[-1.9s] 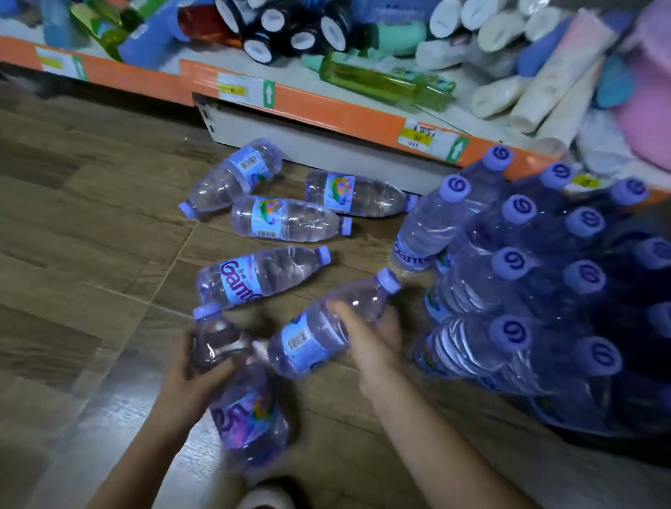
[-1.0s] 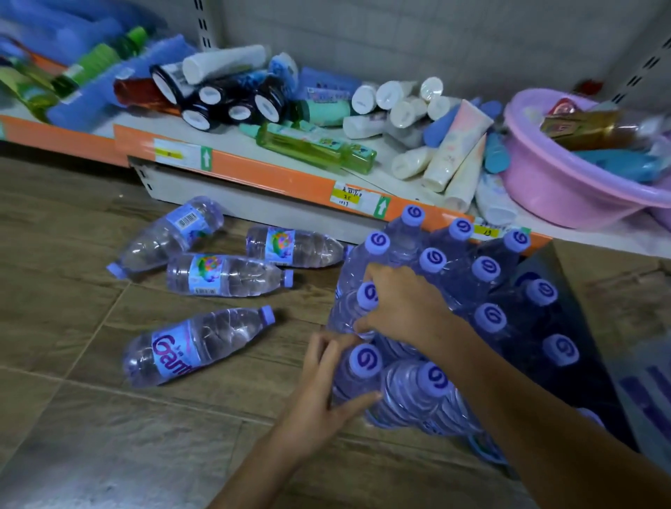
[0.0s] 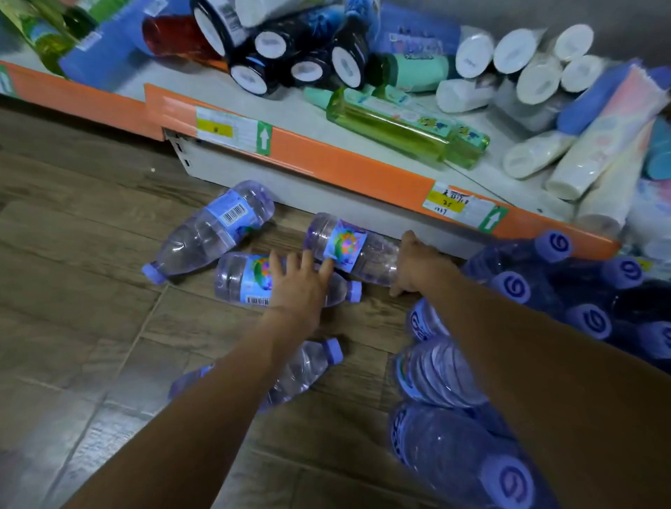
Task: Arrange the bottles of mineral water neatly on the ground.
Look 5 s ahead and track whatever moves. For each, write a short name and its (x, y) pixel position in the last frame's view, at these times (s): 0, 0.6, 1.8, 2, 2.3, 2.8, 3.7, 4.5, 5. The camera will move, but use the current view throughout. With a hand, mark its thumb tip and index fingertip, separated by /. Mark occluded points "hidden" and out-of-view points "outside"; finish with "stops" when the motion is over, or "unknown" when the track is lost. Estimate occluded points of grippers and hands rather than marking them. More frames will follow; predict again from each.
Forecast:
clear water bottle with blue cap: (356, 250) (382, 233) (461, 260) (478, 250) stops
clear water bottle with blue cap: (283, 281) (328, 258) (404, 335) (396, 331) (397, 346) (403, 262) (393, 247) (399, 232) (399, 232)
clear water bottle with blue cap: (267, 380) (267, 380) (267, 380) (267, 380) (265, 396) (302, 361) (421, 329) (407, 320) (407, 320)
clear water bottle with blue cap: (210, 231) (210, 231) (210, 231) (210, 231) (210, 231) (210, 231) (210, 231) (227, 223) (243, 280)
left hand: (311, 295)/(328, 247) (353, 281)/(329, 217) (426, 368)/(410, 296) (415, 357)/(397, 288) (323, 389)/(305, 304) (335, 360)/(300, 289) (426, 354)/(421, 289) (231, 272)/(189, 219) (246, 337)/(212, 285)
right hand: (397, 296)/(408, 248) (389, 248)/(427, 224) (471, 240)/(496, 179) (474, 294)/(468, 251) (396, 344)/(405, 283) (399, 263)/(429, 206) (400, 248)/(404, 193) (448, 252)/(447, 185) (386, 298)/(382, 247)

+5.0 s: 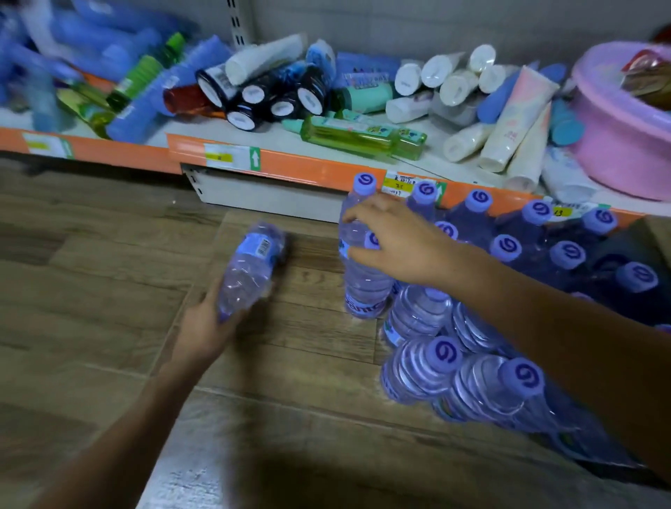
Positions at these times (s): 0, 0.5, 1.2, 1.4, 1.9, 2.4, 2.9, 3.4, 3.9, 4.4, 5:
clear water bottle with blue cap: (250, 271) (356, 337) (358, 335) (344, 335) (346, 338) (334, 322) stops
clear water bottle with blue cap: (559, 401) (559, 401) (559, 401) (559, 401) (559, 401) (559, 401) (559, 401) (568, 416) outside outside outside
clear water bottle with blue cap: (627, 433) (627, 433) (627, 433) (627, 433) (627, 433) (627, 433) (627, 433) (636, 441) outside outside outside
left hand: (254, 305)/(225, 272) (373, 355)/(360, 321) (407, 330)/(398, 315) (382, 323)/(373, 308) (410, 289)/(401, 255) outside (612, 478)/(614, 487) (630, 433)/(604, 385) outside outside outside
right hand: (349, 248)/(343, 215) (461, 198)/(466, 156) (624, 241)/(637, 209) (608, 262)/(625, 231) outside outside outside outside outside outside outside

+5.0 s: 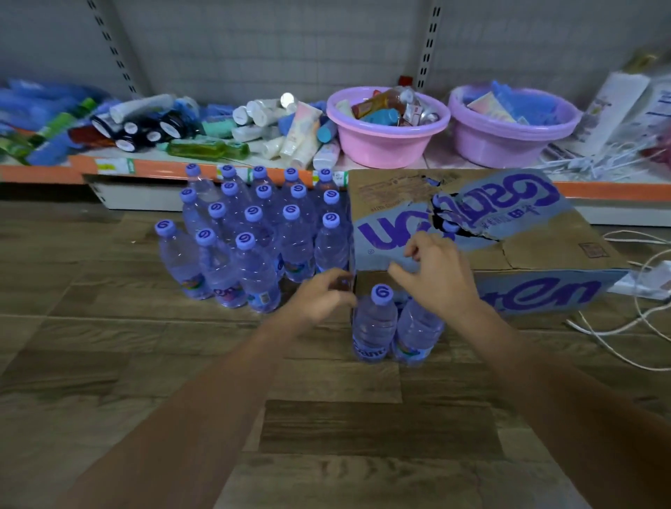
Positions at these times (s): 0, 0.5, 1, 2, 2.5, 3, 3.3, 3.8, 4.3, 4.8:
clear water bottle with blue cap: (220, 270) (220, 270) (223, 279) (500, 334) (481, 311) (474, 323) stops
clear water bottle with blue cap: (182, 259) (182, 259) (182, 259) (182, 259) (182, 259) (182, 259) (182, 259) (186, 267) (294, 378) (620, 324)
clear water bottle with blue cap: (256, 273) (256, 273) (256, 283) (570, 346) (512, 321) stops
clear water bottle with blue cap: (331, 245) (331, 245) (331, 245) (331, 245) (331, 245) (331, 245) (331, 245) (309, 266) (378, 421) outside
left hand: (359, 299)/(358, 281) (206, 257)/(184, 234) (231, 286)/(217, 250) (527, 333)/(498, 320) (498, 312)/(459, 294) (414, 253)/(413, 242) (187, 245)/(160, 243) (189, 253)/(169, 237) (312, 383)/(314, 349) outside/(629, 310)
right hand: (391, 262)/(408, 256) (228, 258)/(262, 222) (235, 290)/(255, 263) (562, 339)/(580, 315) (506, 316)/(521, 294) (425, 242)/(419, 245) (298, 238)/(330, 219) (287, 259)/(310, 240) (372, 404)/(381, 397) outside

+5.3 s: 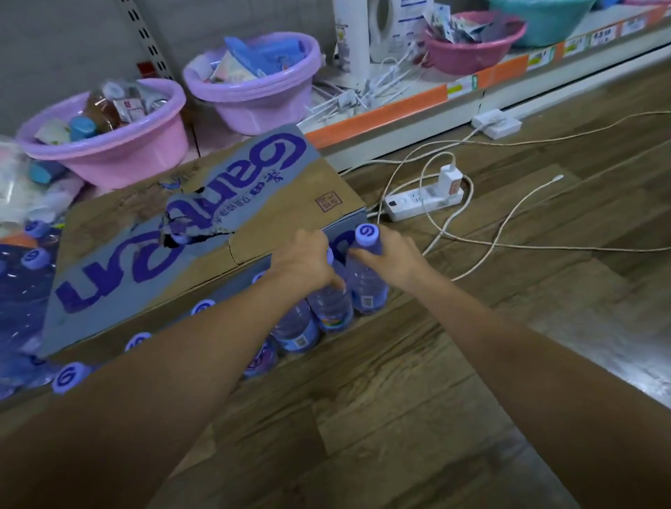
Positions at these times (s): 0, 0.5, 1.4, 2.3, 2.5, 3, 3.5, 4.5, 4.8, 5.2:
clear water bottle with blue cap: (329, 296) (313, 292) stops
clear water bottle with blue cap: (366, 271) (342, 282) stops
clear water bottle with blue cap: outside outside outside (66, 504) (116, 454) (131, 448) stops
clear water bottle with blue cap: (26, 330) (26, 330) (32, 335) (133, 477) (192, 415) (175, 426) stops
clear water bottle with blue cap: (55, 282) (55, 282) (55, 282) (55, 282) (55, 282) (55, 282) (55, 282) (30, 332) outside outside
left hand: (345, 286)/(319, 263) (236, 259)/(225, 233) outside outside/(50, 484) (101, 475)/(98, 420) (116, 461)/(101, 412) outside outside outside outside
right hand: (346, 248)/(357, 240) (221, 239)/(251, 181) outside/(23, 304) outside/(93, 443) (160, 441)/(170, 386) (143, 452)/(145, 394) outside (16, 342)/(39, 304) outside outside

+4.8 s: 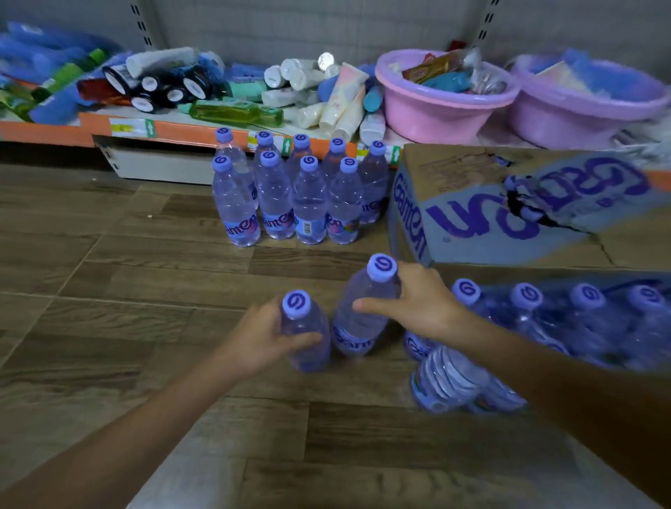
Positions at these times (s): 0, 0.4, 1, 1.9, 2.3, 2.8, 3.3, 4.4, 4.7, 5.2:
clear water bottle with blue cap: (304, 332) outside (576, 385) (571, 380) stops
clear water bottle with blue cap: (365, 305) outside (649, 385) (636, 390) stops
clear water bottle with blue cap: (309, 202) (309, 202) (309, 202) (309, 202) (309, 202) (312, 205) (293, 267) outside outside outside
clear water bottle with blue cap: (345, 202) (345, 202) (345, 202) (345, 202) (345, 202) (342, 210) (333, 276) outside outside outside
left hand: (323, 340)/(312, 318) outside (619, 381)/(575, 349) (428, 220)/(424, 199) (290, 202)/(276, 190) (323, 197)/(307, 172) (309, 271)/(293, 247) outside outside outside
right hand: (353, 302)/(368, 283) outside (656, 386)/(654, 350) (609, 268)/(590, 251) (353, 192)/(362, 189) (329, 203)/(355, 190) (320, 290)/(325, 257) outside outside outside

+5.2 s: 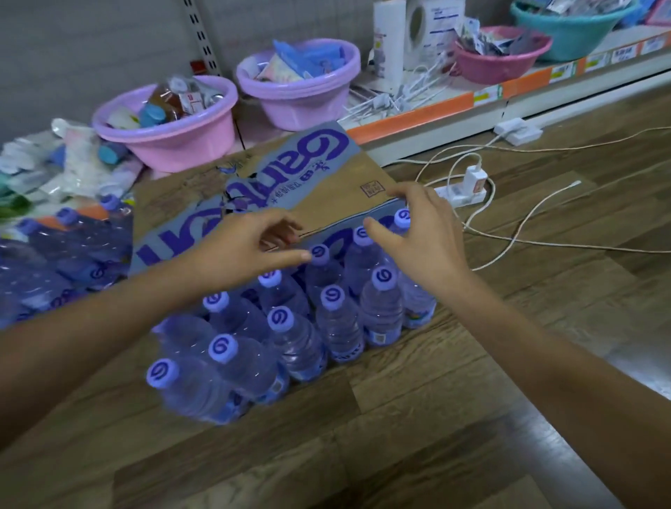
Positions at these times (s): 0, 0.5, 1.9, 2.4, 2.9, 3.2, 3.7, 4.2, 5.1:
clear water bottle with blue cap: outside outside outside outside (191, 472) (185, 467) (159, 470) hidden hidden
clear water bottle with blue cap: (25, 283) (25, 283) (39, 384) (191, 507) (249, 437) (253, 438) (208, 451) hidden hidden
left hand: (315, 263)/(310, 236) outside outside outside/(116, 501) (214, 478)/(199, 421) (207, 475)/(195, 422) (153, 505)/(172, 412) (30, 317)/(38, 295) (99, 233)/(82, 213)
right hand: (367, 218)/(387, 192) (18, 302)/(35, 284) (5, 404)/(32, 355) outside/(171, 474) (222, 462)/(234, 391) (231, 464)/(238, 395) (118, 436)/(178, 349) (30, 272)/(39, 257) (109, 233)/(126, 210)

